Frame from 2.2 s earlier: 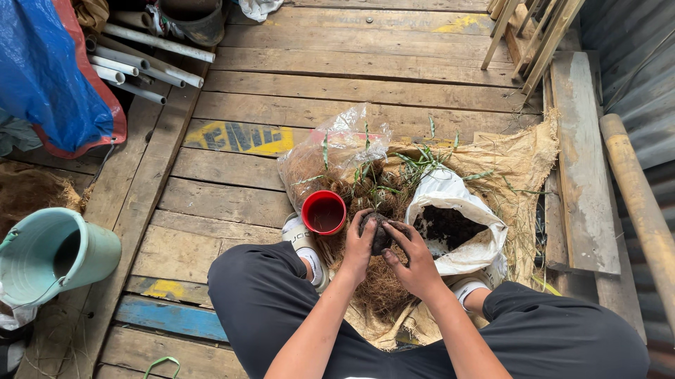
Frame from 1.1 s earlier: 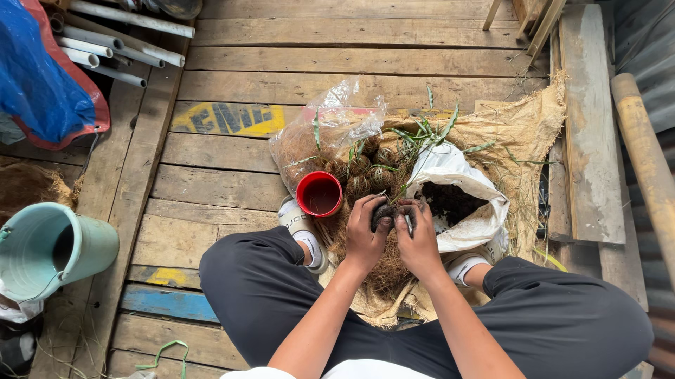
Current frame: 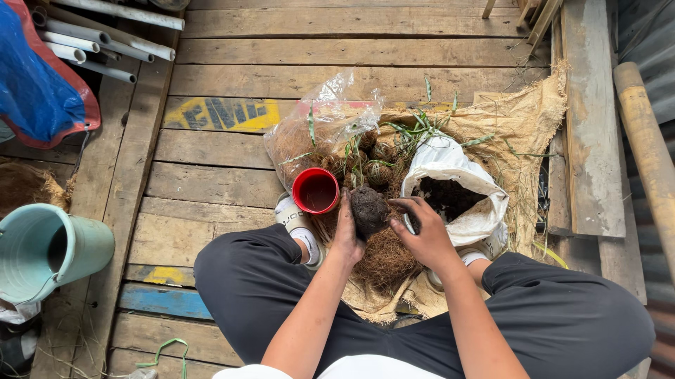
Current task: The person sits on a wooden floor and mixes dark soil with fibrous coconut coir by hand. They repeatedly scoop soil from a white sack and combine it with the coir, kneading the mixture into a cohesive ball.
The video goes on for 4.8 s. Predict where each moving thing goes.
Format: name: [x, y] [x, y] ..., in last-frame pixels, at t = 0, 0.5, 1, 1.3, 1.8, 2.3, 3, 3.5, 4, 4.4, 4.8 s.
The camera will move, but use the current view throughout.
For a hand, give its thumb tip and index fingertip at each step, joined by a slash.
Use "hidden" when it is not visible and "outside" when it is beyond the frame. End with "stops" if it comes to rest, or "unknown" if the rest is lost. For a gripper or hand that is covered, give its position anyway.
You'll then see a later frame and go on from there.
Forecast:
dark soil ball with a small plant: [368, 210] [364, 210] [366, 211] [364, 210] [362, 210] [351, 214] [408, 225] [432, 218] [429, 193] [432, 181] [447, 187]
left hand: [343, 194]/[365, 192] [337, 193]/[362, 191] [341, 195]/[367, 194] [337, 193]/[364, 192] [339, 193]/[359, 191] [333, 198]/[353, 193] [410, 227]/[399, 204] [446, 225]/[434, 190] [444, 191]/[425, 167] [441, 191]/[427, 173] [452, 199]/[444, 181]
right hand: [391, 223]/[394, 204] [391, 223]/[391, 211] [388, 220]/[392, 211] [396, 214]/[400, 210] [398, 214]/[396, 205] [359, 247]/[366, 210] [437, 215]/[404, 210] [445, 210]/[429, 210] [442, 198]/[432, 194] [465, 196]/[442, 187] [452, 214]/[445, 218]

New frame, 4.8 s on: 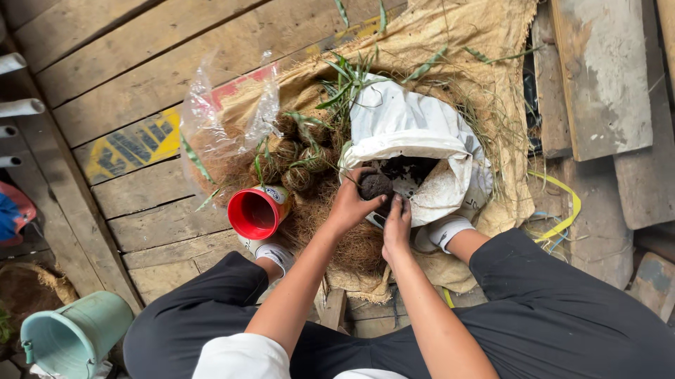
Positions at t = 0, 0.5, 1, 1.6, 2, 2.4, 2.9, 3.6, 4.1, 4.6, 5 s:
dark soil ball with a small plant: [374, 187] [389, 178] [381, 188] [365, 197] stops
clump of brown coconut coir: [358, 243] [358, 243] [358, 243] [358, 243] [358, 243] [358, 243] [358, 243] [336, 234] [340, 236] [344, 236] [338, 236]
left hand: [385, 200]/[373, 172] [399, 185]/[382, 164] [388, 185]/[375, 171] [345, 238]/[316, 207] [332, 241]/[325, 225] [325, 242]/[315, 228] [331, 224]/[309, 212] [299, 236]/[291, 235] [331, 246]/[312, 234] [325, 245]/[317, 236] [315, 243]/[303, 233]
right hand: [399, 197]/[396, 193] [400, 206]/[403, 202] [400, 203]/[402, 198] [399, 204]/[396, 199] [391, 203]/[385, 200] [396, 207]/[389, 205] [407, 225]/[414, 222] [373, 234]/[397, 219] [371, 235]/[384, 220] [381, 227]/[399, 213] [378, 227]/[396, 210]

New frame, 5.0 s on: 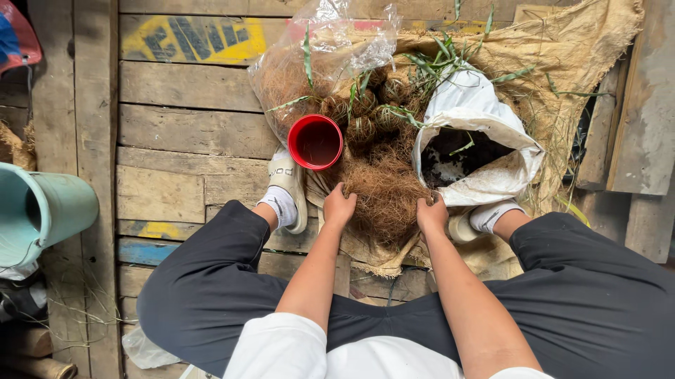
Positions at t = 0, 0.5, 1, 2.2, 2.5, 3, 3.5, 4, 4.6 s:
clump of brown coconut coir: [385, 192] [389, 191] [382, 189] [384, 178] [383, 184] [382, 188] [373, 180] [361, 175] [337, 155]
left hand: [354, 194]/[342, 182] [350, 187]/[336, 176] [349, 180]/[333, 169] [379, 170]/[358, 160] [368, 191]/[352, 134] [374, 199]/[369, 168] [357, 175]/[350, 154] [343, 162]/[335, 149] [318, 147]/[305, 135]
right hand: [421, 199]/[439, 191] [437, 193]/[446, 186] [422, 190]/[430, 178] [401, 189]/[414, 164] [411, 190]/[422, 165] [399, 177]/[397, 162] [374, 202]/[403, 157] [396, 190]/[397, 166] [388, 214]/[402, 187]

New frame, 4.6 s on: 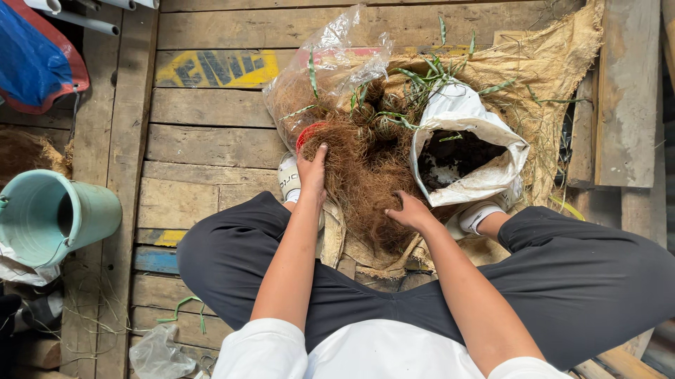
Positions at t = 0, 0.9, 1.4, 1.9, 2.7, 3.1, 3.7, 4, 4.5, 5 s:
clump of brown coconut coir: [341, 153] [376, 177] [380, 173] [380, 171] [382, 162] [379, 162] [384, 175] [389, 172] [388, 159] [384, 147]
left hand: [324, 147]/[313, 139] [371, 179]/[345, 154] [364, 178]/[352, 164] [368, 180]/[352, 158] [367, 174]/[355, 155] [372, 181]/[352, 153] [369, 198]/[364, 172] [383, 194]/[376, 166] [368, 173]/[367, 157] [371, 173]/[361, 135]
right hand: [386, 213]/[399, 190] [382, 188]/[403, 170] [395, 176]/[408, 158] [395, 173]/[413, 155] [399, 178]/[416, 156] [382, 182]/[394, 167] [384, 182]/[410, 164] [391, 182]/[409, 158] [396, 169]/[420, 148] [397, 162]/[404, 129]

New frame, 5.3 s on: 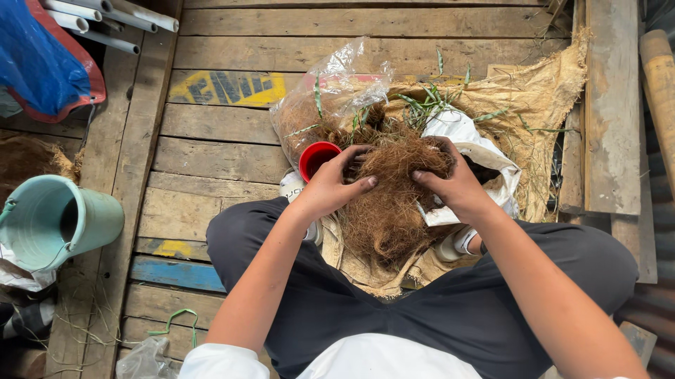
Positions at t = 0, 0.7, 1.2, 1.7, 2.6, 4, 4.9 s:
clump of brown coconut coir: [401, 165] [394, 169] [398, 179] [396, 181] [387, 176] [385, 168] [389, 173]
left hand: [376, 183]/[373, 150] [375, 170]/[371, 155] [383, 194]/[386, 167] [387, 203]/[379, 165] [374, 185]/[368, 160] [374, 190]/[371, 185] [381, 185]/[364, 159]
right hand: [416, 175]/[423, 143] [411, 180]/[420, 157] [404, 188]/[413, 170] [401, 195]/[406, 172] [391, 203]/[405, 175] [397, 198]/[402, 168] [404, 189]/[410, 167]

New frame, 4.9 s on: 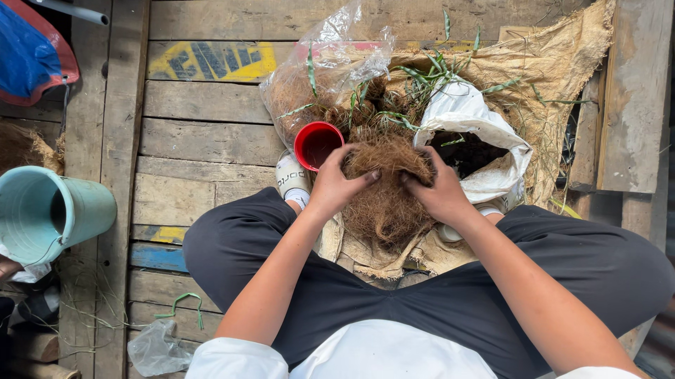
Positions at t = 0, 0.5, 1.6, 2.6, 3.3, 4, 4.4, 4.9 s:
clump of brown coconut coir: [387, 162] [380, 160] [359, 146] [341, 146] [357, 157] [383, 173] [378, 167] [370, 152]
left hand: [378, 176]/[360, 146] [368, 170]/[367, 146] [355, 155]/[347, 134] [337, 147]/[323, 134] [336, 152]/[326, 141] [373, 195]/[372, 176] [358, 178]/[348, 149] [346, 163]/[332, 129]
right hand: [404, 179]/[411, 154] [398, 180]/[409, 154] [412, 199]/[418, 180] [391, 190]/[390, 176] [406, 173]/[406, 156] [393, 168]/[385, 151] [400, 168]/[395, 145] [400, 160]/[396, 136]

